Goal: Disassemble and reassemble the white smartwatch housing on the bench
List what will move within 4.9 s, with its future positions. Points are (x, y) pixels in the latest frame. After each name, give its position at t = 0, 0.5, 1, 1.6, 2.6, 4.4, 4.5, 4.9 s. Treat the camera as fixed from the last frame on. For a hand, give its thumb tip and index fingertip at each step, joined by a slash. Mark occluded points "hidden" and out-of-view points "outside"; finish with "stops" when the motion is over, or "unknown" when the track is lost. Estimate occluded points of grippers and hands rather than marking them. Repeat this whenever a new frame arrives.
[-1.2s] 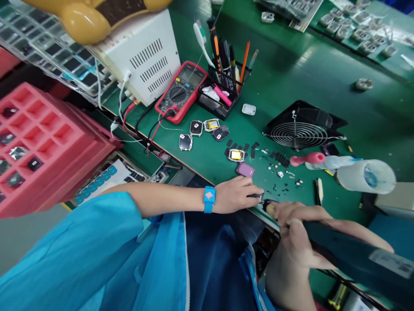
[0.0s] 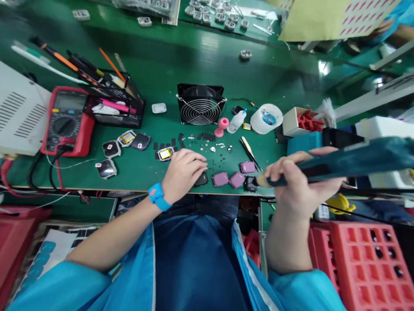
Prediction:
teal electric screwdriver: (343, 164) (277, 155) (280, 161) stops
black smartwatch case: (201, 179) (201, 178) (204, 175) (212, 177) (257, 154) outside outside hidden
black smartwatch case: (251, 183) (251, 183) (252, 179) hidden (331, 156) outside outside hidden
purple smartwatch case: (220, 179) (220, 179) (220, 179) (222, 175) (254, 153) outside outside hidden
purple smartwatch case: (247, 167) (247, 167) (247, 167) hidden (302, 148) outside outside hidden
left hand: (206, 167)/(205, 169) (198, 184)/(200, 180) (208, 178)/(210, 170) (223, 178)/(221, 174) (285, 152)/(262, 137) outside (297, 134)/(285, 133) (181, 171)/(188, 162)
right hand: (282, 159)/(316, 154) (269, 157)/(285, 141) (247, 180)/(252, 177) (248, 168)/(245, 164) (367, 168)/(317, 140) unknown

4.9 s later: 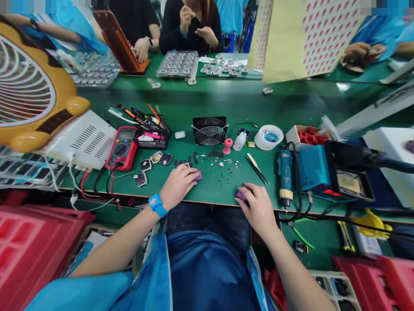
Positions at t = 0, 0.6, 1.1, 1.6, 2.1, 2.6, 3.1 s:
purple smartwatch case: (197, 176) (200, 181) (209, 198) (239, 190) (240, 192) stops
purple smartwatch case: (241, 194) (245, 200) (221, 201) (252, 192) (252, 194) (252, 198) (251, 198)
watch module with yellow battery: (182, 166) (182, 166) (182, 166) (179, 155) stops
left hand: (195, 182)/(200, 174) (204, 182)/(208, 175) (209, 200)/(212, 196) (179, 161)/(180, 152) (163, 160)/(167, 152) (146, 173)/(142, 169) (142, 178)/(141, 173)
right hand: (237, 195)/(237, 188) (239, 192)/(244, 198) (207, 203)/(212, 203) (237, 190)/(238, 197) (237, 192)/(239, 198) (238, 195)/(239, 198) (237, 196)/(240, 198)

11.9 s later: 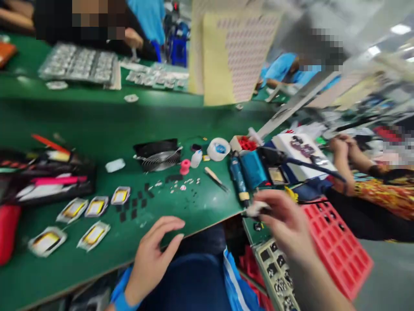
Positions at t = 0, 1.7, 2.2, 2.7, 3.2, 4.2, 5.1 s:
white smartwatch housing: (256, 209) (163, 255) (173, 257) (173, 259) (166, 252) (161, 241) (146, 249)
pink hand tool: (185, 167) (185, 167) (185, 167) (185, 167) (185, 167) (185, 167) (192, 183)
left hand: (176, 236)/(181, 231) (157, 263)/(169, 235) (173, 265)/(179, 241) (172, 265)/(179, 243) (161, 257)/(171, 238) (164, 247)/(160, 232) (135, 232)/(159, 235)

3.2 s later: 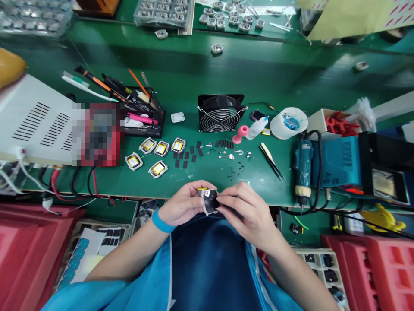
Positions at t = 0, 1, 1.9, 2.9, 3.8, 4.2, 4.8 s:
white smartwatch housing: (210, 200) (205, 190) (192, 190) (202, 193) (205, 191) (211, 194) (208, 198)
pink hand tool: (241, 134) (241, 134) (248, 147) (209, 200) (233, 201) (222, 206) (219, 213)
left hand: (207, 203)/(215, 191) (207, 195)/(206, 182) (186, 174)/(204, 184) (200, 177)/(216, 190) (199, 172)/(215, 185) (211, 184)/(222, 193) (206, 195)/(222, 198)
right hand: (220, 208)/(214, 201) (212, 191)/(214, 197) (239, 149)/(246, 148) (209, 205)/(204, 200) (229, 202)/(227, 196) (219, 206)/(214, 203) (217, 211)/(213, 206)

